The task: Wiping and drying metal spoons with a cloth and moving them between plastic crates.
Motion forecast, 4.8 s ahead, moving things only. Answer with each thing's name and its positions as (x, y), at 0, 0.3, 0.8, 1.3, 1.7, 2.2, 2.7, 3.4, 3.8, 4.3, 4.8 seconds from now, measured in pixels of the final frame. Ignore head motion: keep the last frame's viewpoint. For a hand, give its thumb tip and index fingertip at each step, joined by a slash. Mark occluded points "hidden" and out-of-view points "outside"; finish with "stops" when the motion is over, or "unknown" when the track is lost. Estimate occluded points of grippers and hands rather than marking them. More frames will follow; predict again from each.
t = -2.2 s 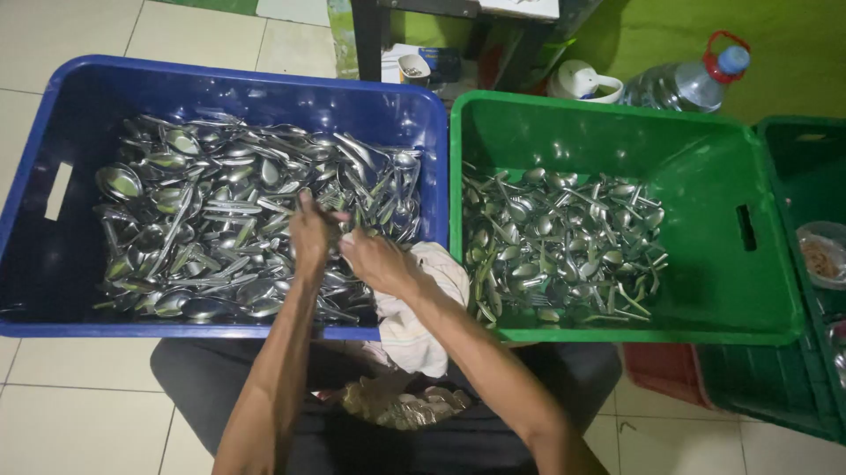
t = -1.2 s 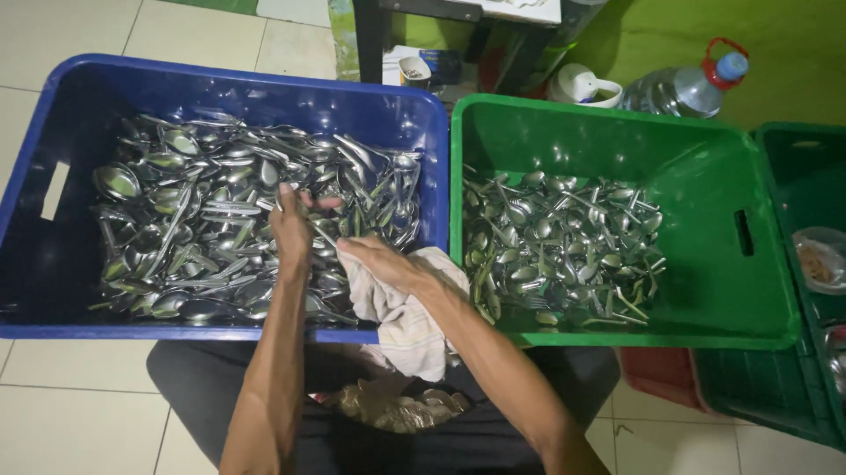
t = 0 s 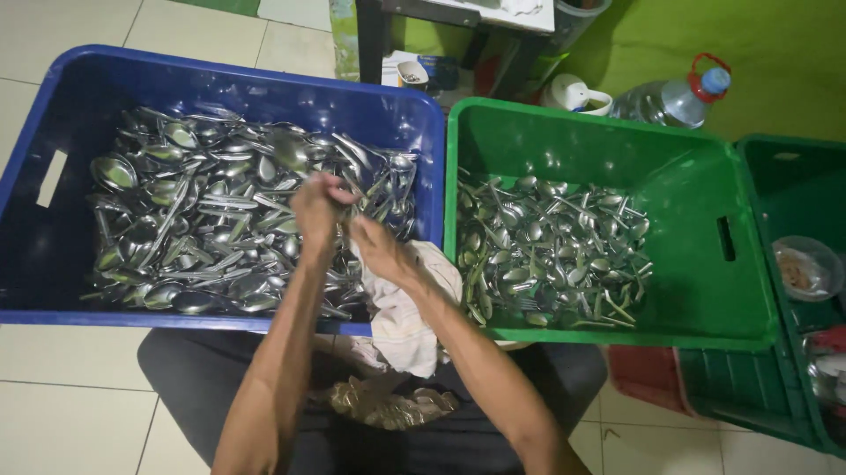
white striped cloth: (410, 314) (405, 300) (408, 307) (409, 309) (406, 300) (408, 296) (407, 306) (399, 302) (400, 303) (398, 308) (399, 313)
metal spoon: (307, 165) (324, 186) (345, 211) (334, 208) (353, 216) (359, 221) (343, 214) (372, 206) (325, 235) (323, 222) (317, 224)
left hand: (317, 175)/(341, 181) (319, 205)/(337, 212) (345, 225)/(360, 245) (331, 229)/(345, 239) (342, 236)/(355, 242) (335, 235)/(349, 237) (342, 239)/(351, 245) (356, 243)/(354, 263) (285, 183)/(310, 180) (304, 179)/(301, 156) (285, 182)/(310, 186)
right hand: (349, 236)/(351, 219) (378, 198)/(371, 178) (349, 201)/(349, 195) (341, 206)/(332, 197) (375, 182)/(372, 178) (393, 170)/(393, 169) (359, 183)/(358, 183) (355, 199)/(361, 206) (343, 233)/(335, 232) (328, 231)/(326, 237) (315, 239)/(317, 237)

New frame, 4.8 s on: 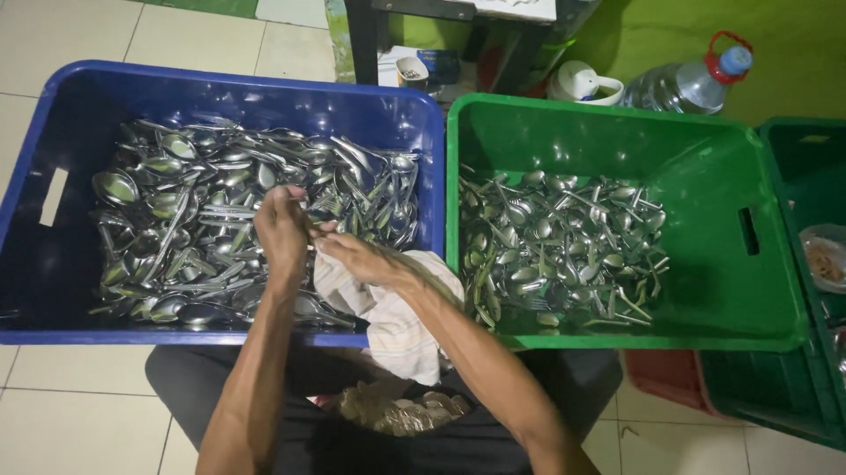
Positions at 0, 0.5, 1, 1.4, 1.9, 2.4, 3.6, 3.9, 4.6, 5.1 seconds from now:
white striped cloth: (399, 321) (400, 320) (398, 308) (402, 306) (410, 307) (393, 285) (452, 233) (427, 271) (425, 284) (426, 295)
metal spoon: (312, 232) (287, 206) (319, 203) (337, 225) (298, 243) hidden (588, 216) stops
metal spoon: hidden hidden hidden hidden hidden hidden hidden hidden (369, 222) (335, 205)
left hand: (278, 191)/(303, 193) (248, 169)/(276, 170) (305, 217)/(327, 213) (325, 241)/(341, 237) (281, 239)/(284, 229) (346, 225)/(323, 205) (474, 325)/(471, 315) (394, 281)/(400, 310) (363, 188)/(359, 194) (313, 240)/(321, 230)
right hand: (308, 249)/(313, 245) (332, 243)/(327, 254) (362, 202)/(353, 181) (365, 185)/(365, 179) (339, 250)/(355, 211) (375, 199)/(364, 195) (452, 117)/(466, 118) (426, 150)/(412, 149) (407, 157)/(423, 145) (392, 175)/(397, 166)

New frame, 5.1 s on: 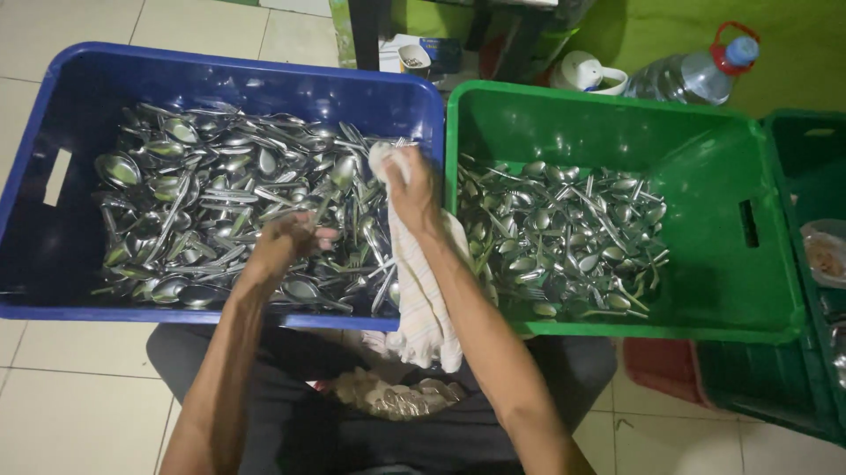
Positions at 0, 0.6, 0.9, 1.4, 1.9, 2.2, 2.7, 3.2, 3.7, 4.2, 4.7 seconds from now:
metal spoon: (332, 193) (316, 197) (323, 198) (333, 203) (337, 205) (328, 196) (333, 204) (339, 214) (357, 203) (334, 211) (297, 183)
left hand: (309, 226)/(317, 217) (307, 229)/(323, 236) (314, 225)/(328, 233) (323, 226)/(333, 237) (328, 229)/(336, 237) (313, 225)/(323, 239) (318, 226)/(325, 244) (338, 235)/(333, 245) (334, 233)/(346, 245) (320, 230)/(338, 239) (288, 226)/(309, 231)
right hand: (388, 162)/(394, 154) (381, 173)/(367, 160) (350, 189)/(353, 162) (354, 184)/(354, 174) (347, 175)/(358, 163) (376, 171)/(370, 148) (351, 169)/(343, 157) (351, 187)/(339, 186) (380, 167)/(375, 171) (343, 185)/(331, 166) (317, 194)/(318, 179)

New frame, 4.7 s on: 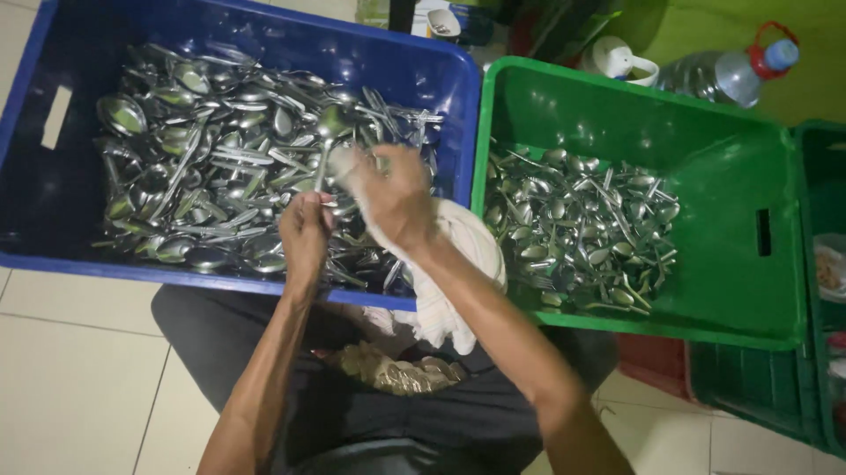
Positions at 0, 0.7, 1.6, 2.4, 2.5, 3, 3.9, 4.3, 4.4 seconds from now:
white striped cloth: (449, 277) (428, 262) (433, 289) (448, 269) (448, 266) (426, 286) (442, 280) (433, 273) (435, 275)
metal spoon: (325, 152) (388, 154) (343, 183) (334, 188) (320, 176) (309, 189) (361, 163) (356, 184) (354, 180)
left hand: (312, 197)/(333, 204) (381, 208)/(383, 223) (324, 137)/(348, 146) (297, 150)/(310, 153) (302, 155)/(323, 164) (274, 128)/(287, 134) (342, 182)/(359, 198) (353, 205)/(360, 213) (349, 202)/(356, 206)
right hand: (349, 166)/(350, 150) (387, 162)/(384, 158) (348, 204)/(339, 211) (353, 194)/(358, 188) (356, 191)/(350, 184) (334, 211)/(337, 217) (366, 166)/(380, 168) (411, 150)/(413, 145) (396, 159)/(402, 151)

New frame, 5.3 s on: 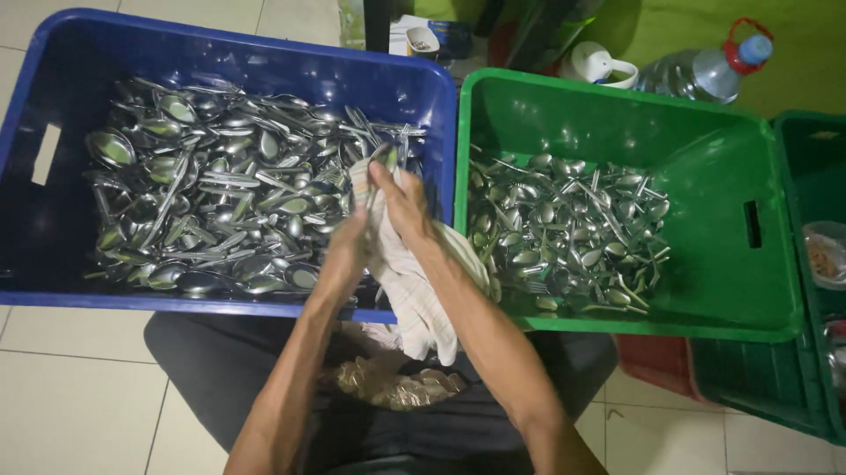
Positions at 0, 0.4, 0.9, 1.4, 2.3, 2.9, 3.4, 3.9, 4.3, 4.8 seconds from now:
white striped cloth: (412, 274) (420, 271) (421, 285) (416, 290) (425, 292) (419, 303) (422, 294) (427, 295) (427, 289) (420, 296)
metal spoon: (375, 185) (396, 178) (364, 179) (339, 232) (330, 214) (300, 223) (306, 211) hidden hidden hidden
left hand: (362, 208)/(366, 215) (433, 280)/(395, 247) (315, 200)/(312, 191) (300, 182)/(322, 167) (315, 178)/(330, 169) (249, 157)/(272, 159) (266, 168)/(301, 177) (330, 135)/(361, 144) (382, 133)/(379, 142) (376, 148)/(376, 143)
right hand: (359, 165)/(361, 176) (390, 146)/(389, 161) (349, 184)/(356, 189) (369, 188)/(356, 180) (340, 226)/(345, 235) (327, 247)/(335, 263) (358, 205)/(345, 185) (355, 243)/(353, 240) (352, 228)/(351, 214) (340, 236)/(341, 225)

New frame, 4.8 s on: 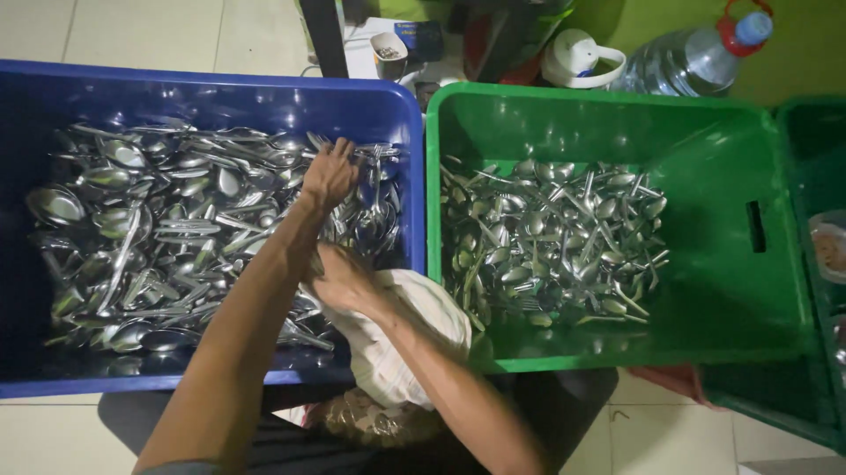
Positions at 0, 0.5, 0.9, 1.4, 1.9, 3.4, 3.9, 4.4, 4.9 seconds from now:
white striped cloth: (403, 336) (371, 292) (376, 308) (358, 377) (394, 324) (401, 302) (398, 308) (397, 303) (393, 299)
metal spoon: hidden (294, 159) (281, 218) (267, 247) (270, 254) (307, 247) (308, 246) (311, 252) (332, 241)
left hand: (350, 172)/(351, 166) (297, 177)/(316, 193) (308, 271)/(323, 267) (303, 297)/(318, 295) (273, 266)/(273, 253) (289, 257)/(317, 266) (301, 262)/(318, 273) (314, 262)/(319, 273) (316, 266)/(324, 271)
right hand: (313, 279)/(314, 266) (354, 222)/(354, 176) (379, 207)/(381, 155) (319, 350)/(323, 342) (365, 184)/(367, 149) (362, 188)/(363, 178) (311, 227)/(297, 212) (314, 229)/(307, 222) (343, 196)/(343, 191)

